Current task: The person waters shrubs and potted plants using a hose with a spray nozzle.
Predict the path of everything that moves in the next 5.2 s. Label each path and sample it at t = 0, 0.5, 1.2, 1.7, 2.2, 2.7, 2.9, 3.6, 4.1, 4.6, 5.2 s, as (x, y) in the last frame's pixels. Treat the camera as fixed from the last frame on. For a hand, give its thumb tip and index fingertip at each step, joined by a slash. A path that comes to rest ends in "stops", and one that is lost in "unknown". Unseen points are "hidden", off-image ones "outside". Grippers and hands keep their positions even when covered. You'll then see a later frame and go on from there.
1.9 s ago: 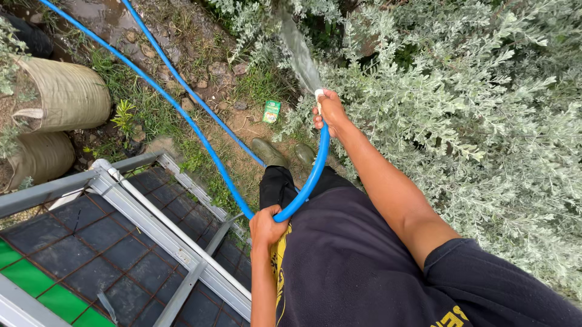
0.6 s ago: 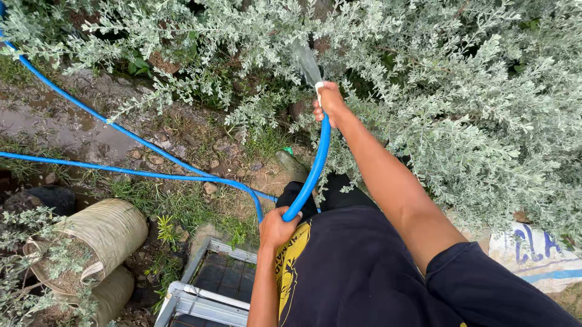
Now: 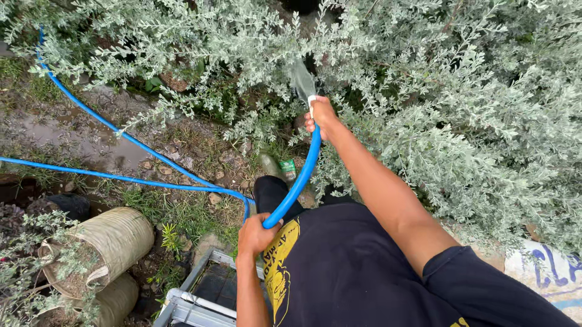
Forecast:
blue hose with white spray nozzle: (303, 179) (291, 141) (278, 134) (284, 133) (291, 117) (299, 101) (303, 98) (296, 96) (274, 99) (268, 98) (258, 92)
left hand: (281, 221)/(276, 221) (263, 183)/(260, 183) (251, 173)/(247, 176) (254, 173)/(250, 174) (261, 159)/(260, 159) (268, 146)/(264, 150) (271, 146)/(268, 148) (266, 142)/(263, 146) (248, 145)/(244, 150) (235, 140)/(235, 142) (233, 135)/(228, 144)
right hand: (312, 104)/(312, 100) (320, 51)/(321, 48) (307, 44)/(310, 41) (312, 46)/(314, 45) (330, 16)/(332, 13) outside outside outside (328, 6)/(331, 8) (327, 14)/(330, 15) (314, 8)/(320, 10)

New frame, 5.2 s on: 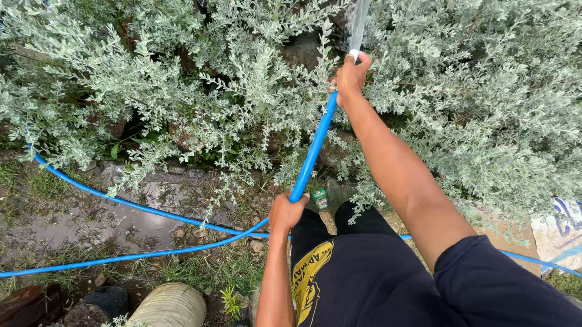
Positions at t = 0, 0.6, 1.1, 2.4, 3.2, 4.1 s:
blue hose with white spray nozzle: (316, 146) (313, 145) (318, 159) (366, 217) (399, 242) (444, 266)
left hand: (308, 195)/(300, 203) (305, 196)/(297, 204) (309, 206)/(301, 214) (367, 261)/(356, 265) (395, 293)/(387, 296) (448, 325)/(442, 323)
right hand: (350, 58)/(354, 57) (347, 55)/(350, 55) (348, 77)/(349, 76) (364, 142)/(364, 150) (387, 169)/(387, 171) (406, 202)/(406, 198)

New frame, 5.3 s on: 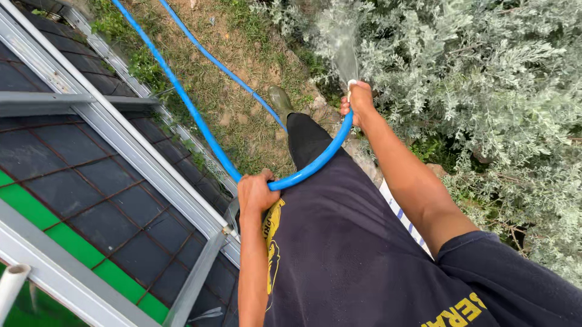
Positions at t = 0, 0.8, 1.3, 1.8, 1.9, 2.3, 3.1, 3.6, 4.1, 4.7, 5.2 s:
blue hose with white spray nozzle: (321, 161) (384, 238) (434, 254) (414, 213) (409, 203) (417, 183) (402, 131) (380, 114) (408, 94) (430, 103) (435, 133)
left hand: (277, 182)/(272, 181) (351, 270)/(346, 269) (401, 287)/(393, 289) (381, 248)/(371, 249) (373, 238)/(362, 239) (373, 216)/(363, 217) (356, 155)/(345, 157) (336, 136)/(324, 140) (351, 126)/(342, 127) (374, 136)/(361, 137) (382, 163)/(368, 160)
right hand: (351, 87)/(353, 84) (396, 151)/(395, 146) (467, 164)/(464, 158) (452, 130)/(451, 125) (451, 123)/(449, 120) (472, 107)/(472, 102) (467, 56)/(468, 52) (445, 40)/(445, 38) (491, 16)/(493, 14) (526, 11)/(526, 9) (539, 45)/(534, 45)

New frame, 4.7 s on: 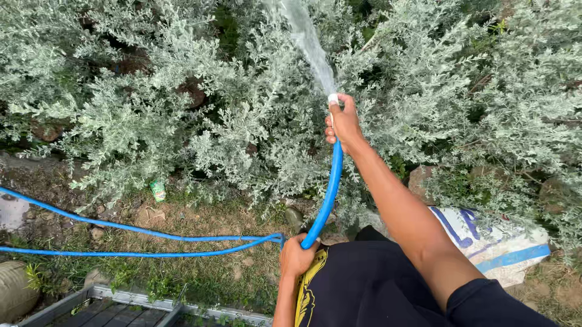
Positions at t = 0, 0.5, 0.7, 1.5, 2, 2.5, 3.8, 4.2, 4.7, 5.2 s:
blue hose with white spray nozzle: (332, 191) (355, 205) (368, 213) (377, 207) (378, 204) (373, 205) (358, 216) (373, 226) (381, 245) (406, 257)
left hand: (318, 240)/(314, 243) (341, 253)/(333, 255) (353, 258)/(343, 263) (353, 253)/(346, 254) (354, 249)/(346, 252) (350, 249)/(343, 253) (346, 261)/(339, 267) (365, 269)/(356, 276) (376, 290)/(367, 296) (395, 308)/(388, 312)
right hand: (331, 104)/(332, 100) (357, 113)/(357, 111) (379, 123)/(378, 119) (396, 120)/(395, 118) (398, 116)/(397, 112) (391, 115)/(391, 112) (361, 133)/(362, 131) (371, 139)/(371, 136) (371, 161)/(372, 157) (389, 175)/(386, 171)

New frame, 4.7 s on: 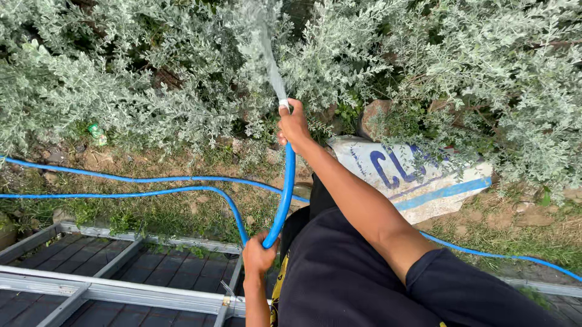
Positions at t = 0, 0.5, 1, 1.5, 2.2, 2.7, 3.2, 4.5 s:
blue hose with white spray nozzle: (286, 196) (312, 206) (338, 222) (359, 227) (412, 246) (470, 253) (492, 260) (450, 224)
left hand: (278, 236)/(272, 241) (297, 250)/(292, 252) (318, 267)/(315, 266) (342, 273)/(338, 272) (403, 288)/(400, 289) (476, 287)/(472, 285) (512, 286)/(509, 286) (469, 273)/(463, 272)
right hand: (280, 108)/(285, 103) (303, 123)/(303, 117) (321, 140)/(321, 135) (336, 147)/(336, 145) (362, 182)/(361, 177) (416, 199)/(412, 194) (445, 214)/(441, 207) (396, 167)/(392, 162)

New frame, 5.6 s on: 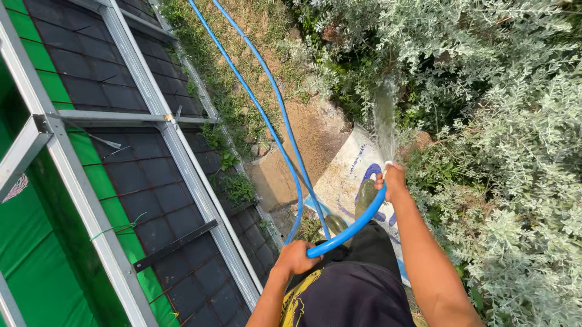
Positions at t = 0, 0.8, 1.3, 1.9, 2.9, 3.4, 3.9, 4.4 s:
blue hose with white spray nozzle: (359, 223) (368, 214) (362, 196) (365, 169) (413, 162) (412, 159) (440, 147) (441, 137)
left hand: (320, 259)/(315, 258) (322, 235)/(320, 231) (316, 213)/(314, 209) (317, 182)/(312, 179) (354, 177)/(344, 172) (355, 174)/(346, 170) (369, 160)/(361, 158) (369, 149)/(360, 148)
right hand: (387, 165)/(389, 165) (426, 157)/(429, 154) (433, 139)/(434, 138) (449, 118)/(451, 119) (514, 105)/(517, 105) (518, 96)/(520, 97) (575, 88)/(581, 85) outside

